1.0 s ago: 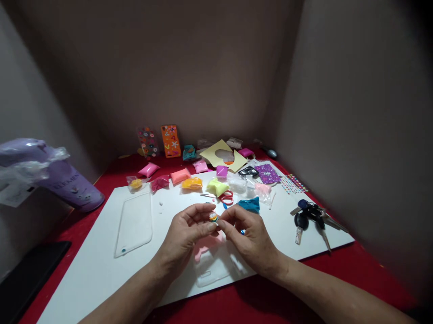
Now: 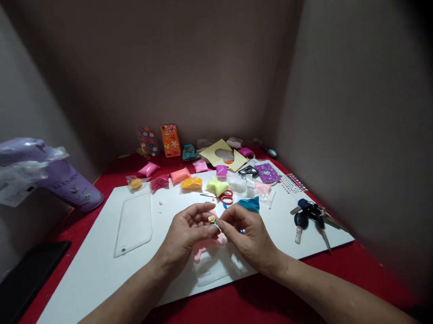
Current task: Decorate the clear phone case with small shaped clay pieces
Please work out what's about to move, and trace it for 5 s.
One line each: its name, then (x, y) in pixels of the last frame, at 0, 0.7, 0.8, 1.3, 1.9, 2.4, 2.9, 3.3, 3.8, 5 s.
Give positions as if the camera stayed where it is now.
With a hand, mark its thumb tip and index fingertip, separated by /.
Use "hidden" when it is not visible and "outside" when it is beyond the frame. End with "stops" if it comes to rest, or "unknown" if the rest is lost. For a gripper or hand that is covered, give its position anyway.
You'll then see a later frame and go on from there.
small multicolored clay piece: (213, 221) (213, 219) (213, 219) (213, 219) (215, 219) (217, 220) (215, 218) (215, 216) (214, 216) (193, 209)
left hand: (221, 228)/(214, 208) (220, 225)/(214, 206) (221, 225)/(214, 205) (221, 227)/(214, 206) (218, 224)/(213, 205) (218, 224)/(213, 207) (218, 222)/(211, 204) (220, 225)/(214, 213) (219, 222)/(212, 220) (194, 211)/(193, 213)

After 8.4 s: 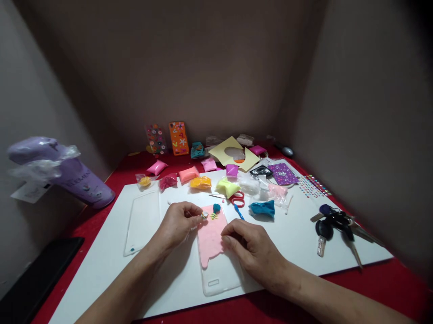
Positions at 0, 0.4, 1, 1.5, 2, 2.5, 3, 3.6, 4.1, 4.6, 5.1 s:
left hand: (206, 218)/(205, 216) (206, 218)/(204, 217) (206, 221)/(202, 222) (205, 220)/(202, 222) (205, 221)/(203, 224) (201, 220)/(201, 224) (205, 222)/(200, 224) (205, 219)/(202, 223) (204, 221)/(200, 225) (203, 225)/(199, 229) (203, 222)/(200, 229)

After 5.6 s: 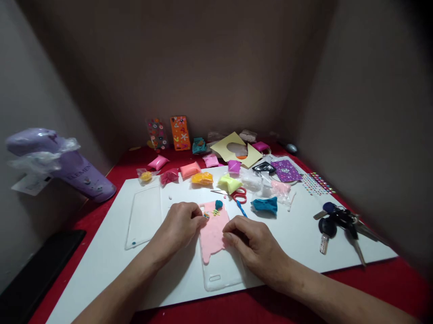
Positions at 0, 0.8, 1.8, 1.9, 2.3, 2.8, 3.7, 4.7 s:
left hand: (203, 217)/(201, 226) (204, 217)/(202, 225) (202, 215)/(204, 223) (201, 216)/(203, 223) (194, 213)/(202, 216) (205, 235)/(205, 218) (207, 233)/(209, 218) (211, 238)/(211, 221)

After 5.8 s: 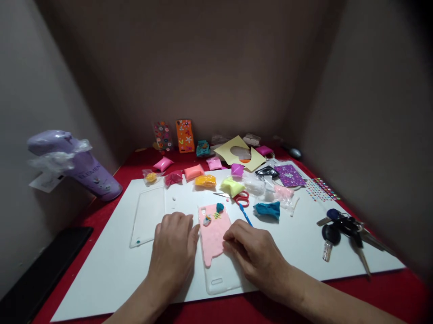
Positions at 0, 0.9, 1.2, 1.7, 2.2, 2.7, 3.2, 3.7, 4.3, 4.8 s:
small multicolored clay piece: (207, 221) (211, 194) (211, 196) (207, 205) stops
clear phone case with pink clay: (217, 248) (219, 217) (221, 220) (216, 235) (217, 238) (218, 238) (220, 241) stops
left hand: (196, 227)/(197, 223) (212, 206)/(206, 196) (209, 210)/(206, 199) (207, 206)/(210, 193) (206, 204)/(210, 196) (205, 205)/(207, 195) (212, 212)/(207, 194) (211, 211)/(208, 193) (207, 207)/(208, 198) (209, 210)/(206, 196)
right hand: (230, 242)/(227, 246) (239, 228)/(236, 224) (234, 223)/(231, 217) (231, 231)/(230, 231) (229, 232)/(231, 236) (229, 231)/(228, 230) (232, 230)/(227, 221) (231, 230)/(228, 225) stops

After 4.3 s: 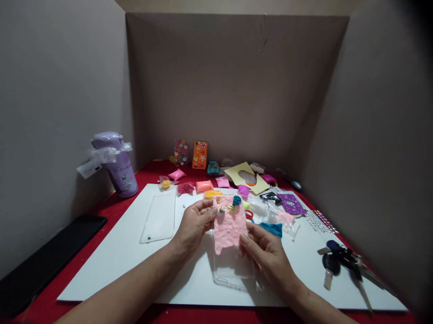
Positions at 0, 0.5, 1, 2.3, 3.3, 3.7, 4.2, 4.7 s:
small multicolored clay piece: (222, 211) (223, 209) (223, 211) (223, 210) (213, 208) (208, 201) (213, 207) (227, 221)
clear phone case with pink clay: (231, 239) (231, 238) (231, 240) (231, 238) (213, 237) (209, 228) (214, 233) (218, 249)
blue sculpting tool: (261, 243) (261, 243) (261, 243) (261, 243) (261, 243) (261, 243) (262, 225) (264, 244)
left hand: (223, 207)/(222, 203) (225, 210)/(220, 202) (223, 209)/(219, 202) (227, 213)/(222, 197) (218, 218)/(218, 201) (214, 213)/(212, 203) (218, 220)/(219, 206) (226, 232)/(237, 218)
right hand: (239, 233)/(236, 234) (241, 233)/(235, 231) (240, 233)/(235, 232) (240, 234)/(234, 226) (270, 216)/(262, 209) (264, 216)/(260, 219) (265, 229)/(259, 224) (268, 240)/(253, 223)

